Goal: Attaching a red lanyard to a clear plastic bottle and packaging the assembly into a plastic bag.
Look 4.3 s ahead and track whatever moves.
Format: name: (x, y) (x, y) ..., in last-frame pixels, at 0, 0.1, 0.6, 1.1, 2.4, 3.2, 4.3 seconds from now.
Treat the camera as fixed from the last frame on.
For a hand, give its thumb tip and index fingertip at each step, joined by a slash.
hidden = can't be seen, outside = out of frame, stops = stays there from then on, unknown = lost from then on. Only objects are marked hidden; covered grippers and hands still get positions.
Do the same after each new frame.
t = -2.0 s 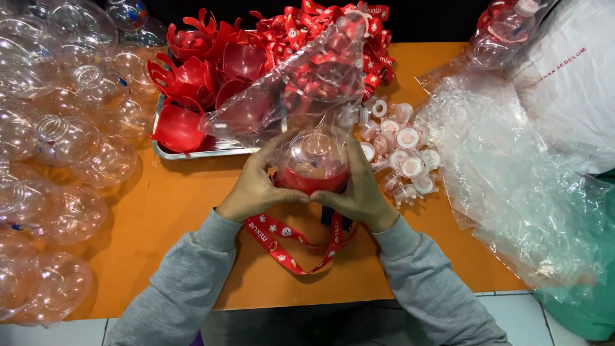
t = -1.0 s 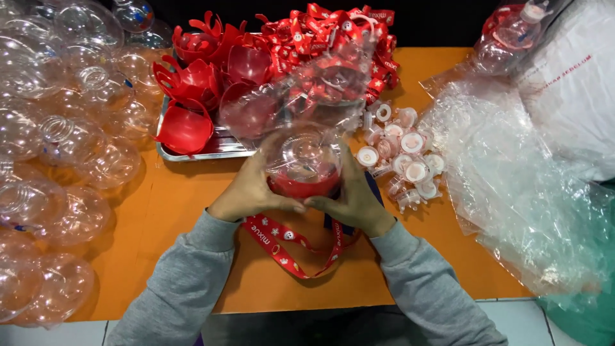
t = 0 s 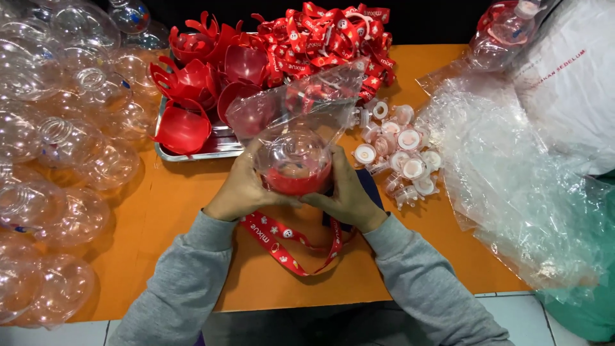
clear plastic bag: (298, 113) (298, 115) (293, 126) (301, 137) (296, 145) (290, 150) (290, 157)
left hand: (306, 209)/(290, 131) (304, 209)/(293, 135) (296, 207)/(293, 146) (298, 204)/(279, 124) (298, 197)/(291, 150) (293, 213)/(275, 131) (291, 213)/(267, 132)
right hand: (294, 199)/(311, 149) (296, 201)/(316, 141) (300, 206)/(317, 134) (298, 200)/(312, 145) (296, 202)/(305, 148) (306, 198)/(312, 138) (297, 212)/(318, 134)

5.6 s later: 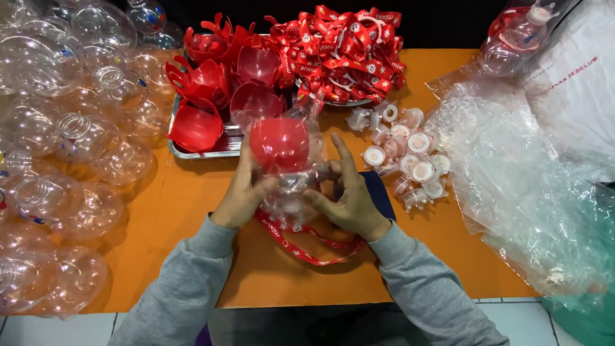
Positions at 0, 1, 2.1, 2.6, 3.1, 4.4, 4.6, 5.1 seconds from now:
clear bottle with red base and white cap: (284, 165) (301, 175) (296, 169) (304, 168) (307, 174) (312, 171) (304, 177) (304, 177)
red printed lanyard: (306, 255) (309, 255) (297, 232) (310, 233) (311, 231) (318, 224) (318, 225) (309, 186)
clear plastic bag: (284, 159) (304, 168) (297, 168) (299, 165) (299, 171) (312, 162) (317, 164) (300, 168)
left hand: (280, 184)/(256, 122) (284, 176)/(264, 146) (268, 199)/(252, 139) (278, 182)/(257, 140) (265, 173)/(262, 171) (276, 152)/(270, 121) (293, 146)/(294, 128) (299, 137)/(303, 132)
right hand: (305, 191)/(334, 130) (325, 169)/(325, 174) (301, 184)/(304, 156) (305, 178)/(303, 154) (301, 181)/(301, 154) (328, 194)/(351, 140) (344, 199)/(351, 149) (333, 183)/(327, 138)

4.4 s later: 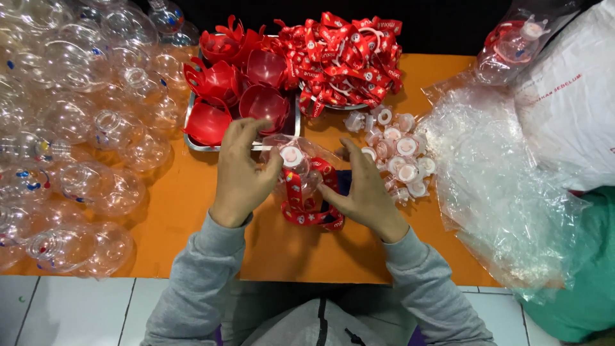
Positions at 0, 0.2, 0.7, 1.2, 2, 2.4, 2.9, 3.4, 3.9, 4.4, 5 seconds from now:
clear bottle with red base and white cap: (298, 172) (292, 177) (292, 177) (292, 177) (292, 177) (292, 177) (292, 177) (292, 177) (302, 181) stops
red printed lanyard: (307, 211) (310, 212) (302, 180) (303, 184) (319, 184) (328, 156) (322, 151) (328, 153) (330, 162) (316, 166) (337, 140)
clear plastic bag: (302, 163) (306, 165) (292, 167) (289, 158) (278, 163) (278, 163) (278, 163) (278, 163) (300, 181) stops
left hand: (276, 150)/(272, 125) (291, 146)/(293, 130) (296, 139)/(300, 135) (281, 150)/(277, 134) (295, 176)/(319, 175) (306, 198)/(311, 180) (322, 181)/(319, 181) (322, 207)/(274, 180) (317, 193)/(290, 130) (329, 207)/(285, 131) (302, 188)/(291, 164)
right hand: (319, 187)/(340, 142) (333, 192)/(342, 149) (323, 178)/(320, 140) (323, 173)/(335, 161) (305, 214)/(316, 159) (335, 138)/(321, 145) (329, 134)/(316, 142) (340, 110)/(309, 141) (323, 216)/(323, 146) (330, 180)/(311, 141) (341, 150)/(338, 139)

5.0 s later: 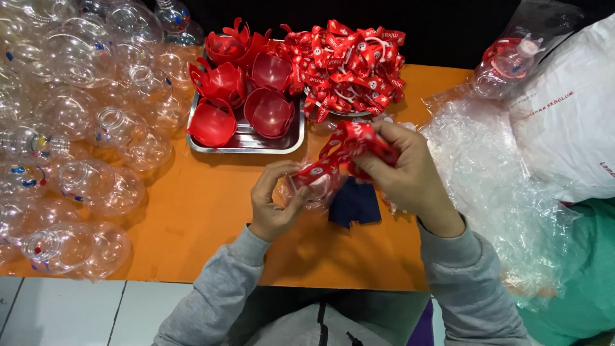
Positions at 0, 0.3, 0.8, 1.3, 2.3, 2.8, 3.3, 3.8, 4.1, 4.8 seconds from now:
red printed lanyard: (350, 147) (360, 141) (361, 138) (334, 119) (346, 105) (325, 106) (319, 115) (320, 113) (322, 99) (321, 97)
clear plastic bag: (310, 187) (315, 190) (323, 197) (323, 197) (323, 197) (323, 197) (323, 197) (323, 197) (323, 183) (318, 185)
left hand: (309, 193)/(299, 168) (317, 186)/(293, 179) (303, 167)/(292, 142) (340, 135)/(344, 75) (313, 110)/(304, 115) (306, 92)/(310, 79) (311, 98)/(313, 98) (312, 75)/(332, 52) (314, 92)/(322, 80) (294, 75)/(287, 88)
right hand: (353, 157)/(350, 146) (359, 134)/(363, 134) (367, 133)/(366, 137) (329, 183)/(334, 103) (379, 105)/(379, 85) (345, 150)/(344, 100) (362, 105)/(353, 119) (346, 130)/(332, 84) (332, 144)/(323, 123) (339, 129)/(341, 118)

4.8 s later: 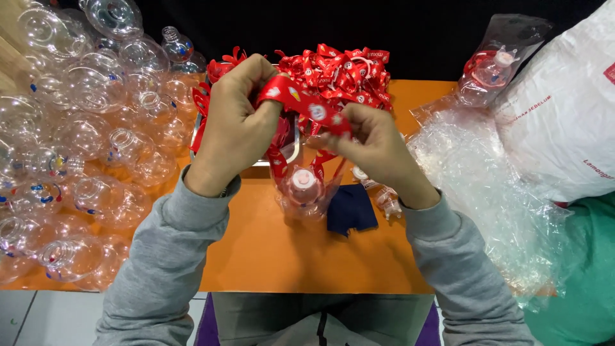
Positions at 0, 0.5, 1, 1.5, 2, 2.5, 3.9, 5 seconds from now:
red printed lanyard: (305, 108) (303, 116) (304, 108) (309, 98) (301, 96) (301, 101) (312, 142) (297, 144)
left hand: (280, 91)/(274, 101) (282, 95)/(276, 111) (310, 99)/(329, 80) (304, 94)/(292, 93) (304, 78)/(312, 44) (296, 100)/(307, 73) (318, 150)/(328, 142) (301, 135)/(307, 117)
right hand: (323, 135)/(325, 126) (330, 142)/(337, 133) (323, 120)/(328, 109) (337, 114)/(338, 108) (337, 105)/(326, 82) (316, 78)/(308, 53) (333, 114)/(328, 107) (316, 160)/(302, 118)

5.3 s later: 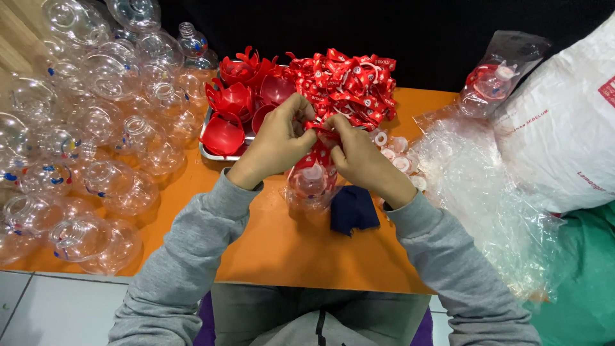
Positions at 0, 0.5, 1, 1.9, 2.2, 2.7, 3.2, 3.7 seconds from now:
red printed lanyard: (319, 140) (317, 144) (316, 155) (309, 151) (309, 151) (308, 162) (308, 162) hidden
clear plastic bag: (312, 185) (312, 182) (314, 182) (311, 179) (312, 177) (312, 175) (309, 173) (303, 174)
left hand: (308, 132)/(313, 118) (308, 135)/(315, 127) (319, 169)/(305, 138) (285, 153)/(291, 146) (294, 158)/(303, 146) (295, 153)/(312, 139) (293, 160)/(303, 146) (293, 153)/(303, 153)
right hand: (337, 148)/(325, 130) (322, 156)/(323, 141) (326, 151)/(320, 146) (315, 153)/(313, 148) (314, 148)/(310, 143) (311, 154)/(305, 152) (301, 170)/(299, 168) (293, 196)/(297, 177)

